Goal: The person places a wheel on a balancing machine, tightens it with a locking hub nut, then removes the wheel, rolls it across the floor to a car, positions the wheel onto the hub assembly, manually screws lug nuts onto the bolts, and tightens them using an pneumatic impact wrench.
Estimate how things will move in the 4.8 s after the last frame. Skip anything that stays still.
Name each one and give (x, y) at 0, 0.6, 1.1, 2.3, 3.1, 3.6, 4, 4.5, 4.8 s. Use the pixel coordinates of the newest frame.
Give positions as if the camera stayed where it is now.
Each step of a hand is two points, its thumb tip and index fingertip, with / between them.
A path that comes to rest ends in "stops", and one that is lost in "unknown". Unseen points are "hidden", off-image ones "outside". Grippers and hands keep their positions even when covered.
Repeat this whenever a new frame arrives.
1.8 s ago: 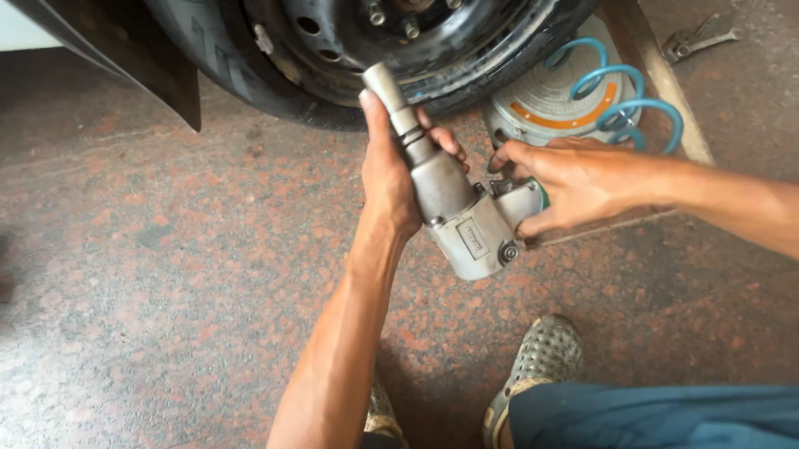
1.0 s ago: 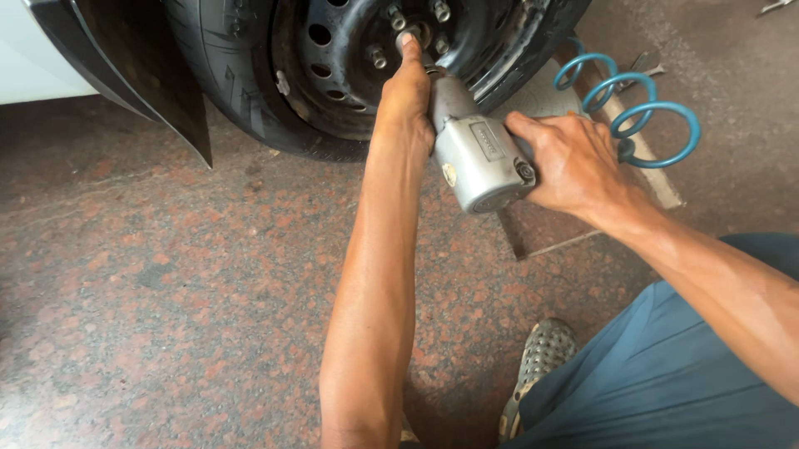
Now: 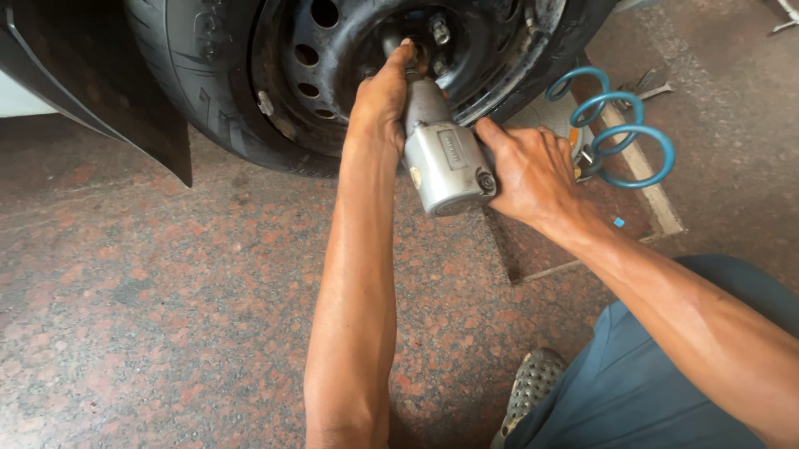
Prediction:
silver pneumatic impact wrench with blue coiled hose: (442, 157) (443, 161) (455, 191) (444, 196) (443, 198) (489, 169) (492, 155) stops
left hand: (407, 40)/(423, 67) (409, 40)/(422, 66) (410, 88)/(425, 104) (405, 100)/(424, 122) (411, 100)/(408, 126) (436, 74)/(465, 84) (434, 46)/(461, 67) (445, 43)/(466, 66) (449, 37)/(468, 63)
right hand: (476, 179)/(481, 134) (482, 187)/(489, 142) (498, 215)/(493, 163) (490, 203)/(481, 174) (490, 203)/(485, 177) (537, 193)/(533, 151) (540, 167)/(536, 137) (541, 168)/(539, 144) (534, 168)/(536, 139)

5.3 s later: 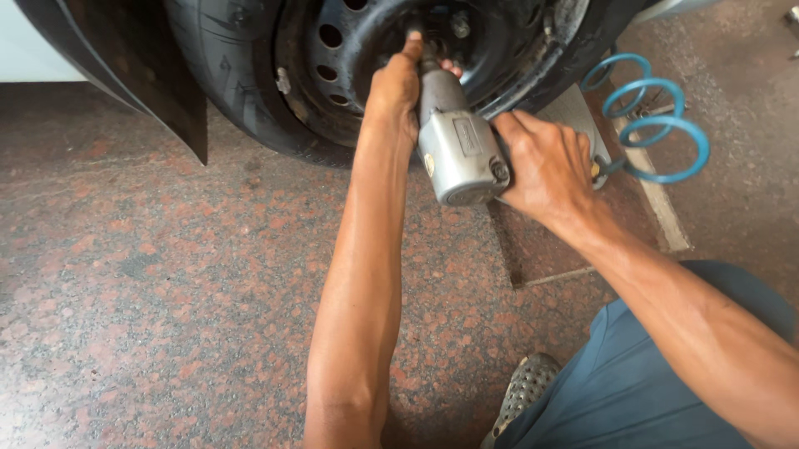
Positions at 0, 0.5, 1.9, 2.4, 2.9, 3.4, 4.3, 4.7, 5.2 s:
silver pneumatic impact wrench with blue coiled hose: (457, 145) (464, 152) (437, 180) (439, 180) (448, 182) (507, 173) (499, 172) (496, 171) (508, 150)
left hand: (415, 30)/(438, 51) (426, 29)/(443, 53) (396, 72)/(419, 91) (401, 71)/(415, 93) (405, 81)/(426, 98) (471, 74)/(473, 94) (462, 70)/(476, 94) (464, 69)/(472, 92) (459, 44)/(487, 59)
right hand: (492, 168)/(501, 128) (503, 170)/(509, 143) (477, 193)/(477, 158) (484, 191)/(480, 159) (494, 198)/(489, 154) (545, 189)/(545, 149) (550, 175)/(541, 160) (548, 175)/(541, 157) (548, 170)/(550, 135)

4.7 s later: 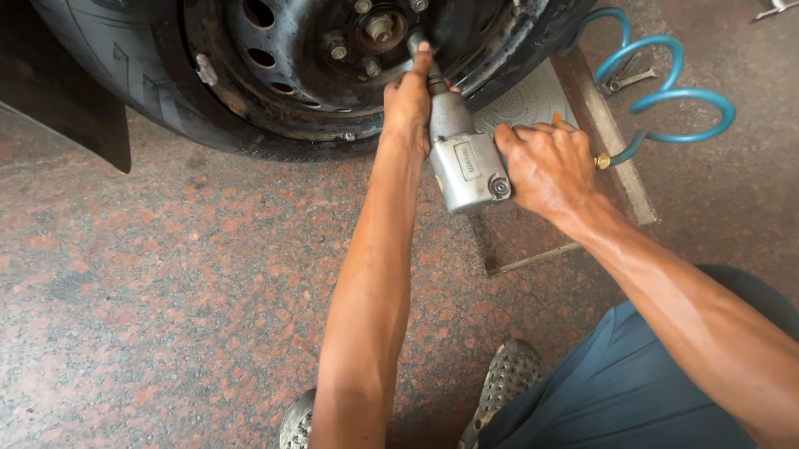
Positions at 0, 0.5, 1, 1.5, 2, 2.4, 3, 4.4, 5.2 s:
silver pneumatic impact wrench with blue coiled hose: (464, 158) (475, 139) (476, 137) (480, 134) (477, 136) (477, 134) (430, 134) (444, 171) (404, 169)
left hand: (424, 45)/(435, 71) (415, 17)/(449, 34) outside/(436, 28) outside/(436, 30) outside/(438, 32) outside/(443, 26) outside/(394, 24) (373, 53)/(401, 65) (340, 46)/(373, 71)
right hand: (519, 161)/(511, 142) (519, 160)/(521, 122) (520, 147)/(519, 117) (522, 152)/(519, 116) (518, 153)/(515, 109) (512, 162)/(518, 120) (467, 158)/(473, 108) (481, 194)/(475, 145) (450, 183)/(452, 152)

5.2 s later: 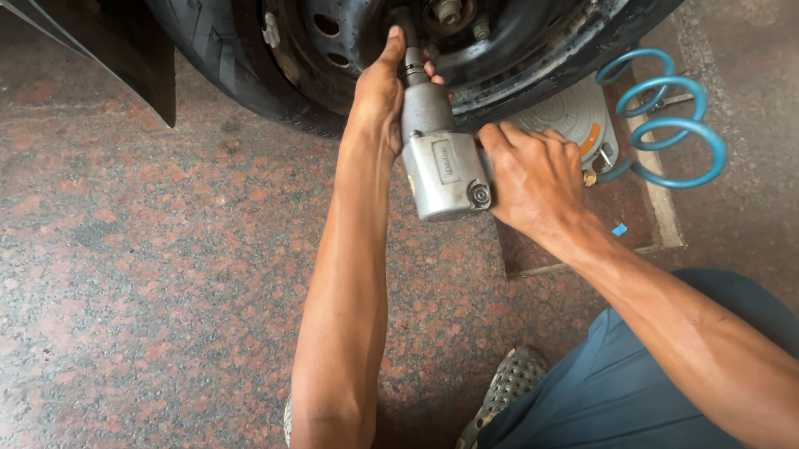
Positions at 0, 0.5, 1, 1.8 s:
silver pneumatic impact wrench with blue coiled hose: (442, 161) (468, 186) (463, 178) (525, 170)
left hand: (395, 25)/(424, 56) (416, 63)/(448, 83) (429, 53)/(441, 79) (482, 46)/(487, 69)
right hand: (487, 181)/(495, 149) (519, 195)/(516, 161) (517, 187)/(508, 155) (574, 181)/(568, 140)

